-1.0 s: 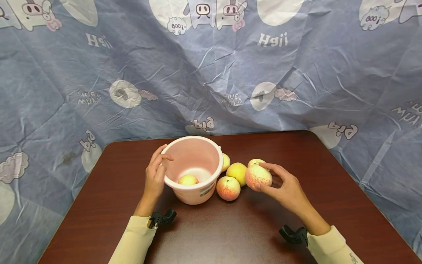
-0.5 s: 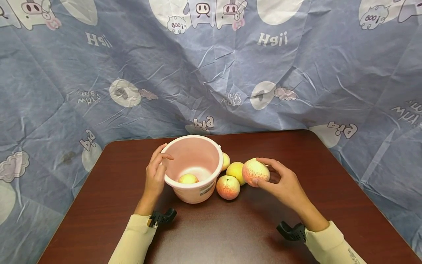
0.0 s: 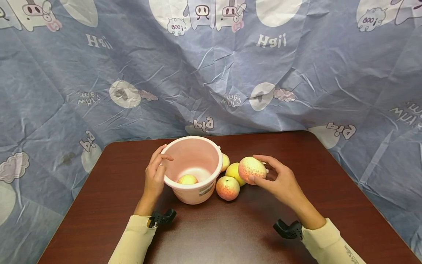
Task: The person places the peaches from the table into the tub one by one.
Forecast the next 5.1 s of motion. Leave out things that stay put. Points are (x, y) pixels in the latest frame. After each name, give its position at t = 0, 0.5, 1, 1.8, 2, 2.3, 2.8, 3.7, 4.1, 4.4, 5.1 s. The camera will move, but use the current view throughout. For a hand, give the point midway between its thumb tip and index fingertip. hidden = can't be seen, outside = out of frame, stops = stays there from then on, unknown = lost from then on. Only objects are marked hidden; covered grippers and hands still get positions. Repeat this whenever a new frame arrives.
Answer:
yellow and red peach: (252, 170) (248, 166) (242, 161) (232, 152) (230, 150) (225, 147) (218, 143) (211, 143) (207, 143) stops
right hand: (258, 168) (253, 164) (247, 158) (237, 150) (235, 148) (229, 145) (221, 141) (215, 142) (211, 141) stops

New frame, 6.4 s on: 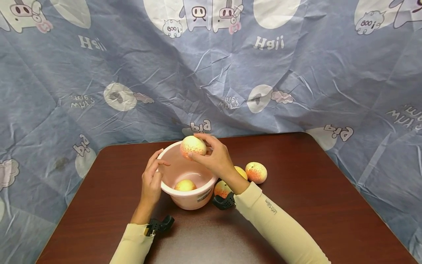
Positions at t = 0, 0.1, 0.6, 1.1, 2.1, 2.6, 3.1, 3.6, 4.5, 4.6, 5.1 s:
yellow and red peach: (193, 148) (193, 149) (192, 151) (192, 153) (194, 154) (199, 176) stops
right hand: (196, 145) (195, 147) (194, 149) (194, 151) stops

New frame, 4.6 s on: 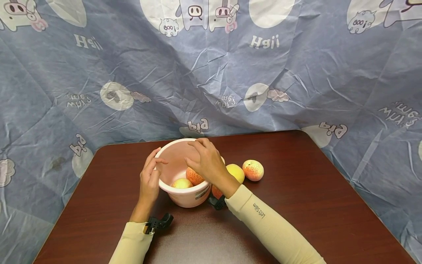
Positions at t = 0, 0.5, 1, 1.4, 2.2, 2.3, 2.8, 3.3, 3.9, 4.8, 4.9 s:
right hand: (191, 152) (192, 151) (192, 149) (196, 146) (209, 146) (210, 146) (218, 147) (225, 148) (231, 148) (237, 149) (238, 150)

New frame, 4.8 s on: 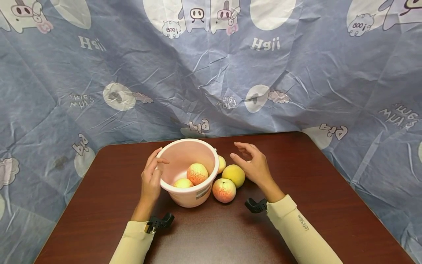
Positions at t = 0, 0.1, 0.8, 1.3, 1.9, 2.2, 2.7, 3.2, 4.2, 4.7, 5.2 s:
right hand: (238, 150) (239, 150) (242, 151) (245, 152) (249, 154) (251, 154) (255, 156) (257, 159) (257, 162) stops

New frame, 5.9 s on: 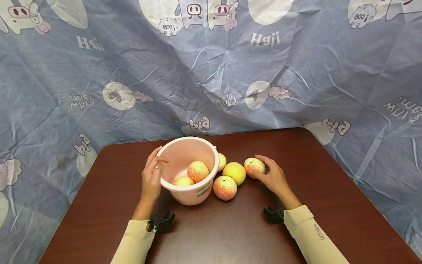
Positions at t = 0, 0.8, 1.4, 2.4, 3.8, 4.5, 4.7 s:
yellow and red peach with dark stem: (255, 168) (254, 167) (255, 166) (256, 164) (249, 157) (245, 153) (244, 152)
right hand: (257, 164) (258, 164) (259, 164) (259, 161) (253, 155) (249, 152) (248, 151)

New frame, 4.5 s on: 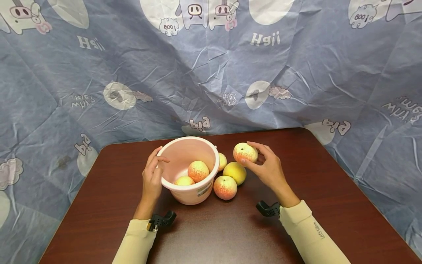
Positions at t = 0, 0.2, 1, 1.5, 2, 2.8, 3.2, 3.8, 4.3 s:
yellow and red peach with dark stem: (245, 153) (245, 152) (239, 146) (234, 144) (227, 142) (211, 141) (203, 143) (193, 145) (190, 144)
right hand: (249, 152) (249, 151) (243, 145) (239, 143) (233, 141) (216, 140) (207, 142) (197, 143) (192, 142)

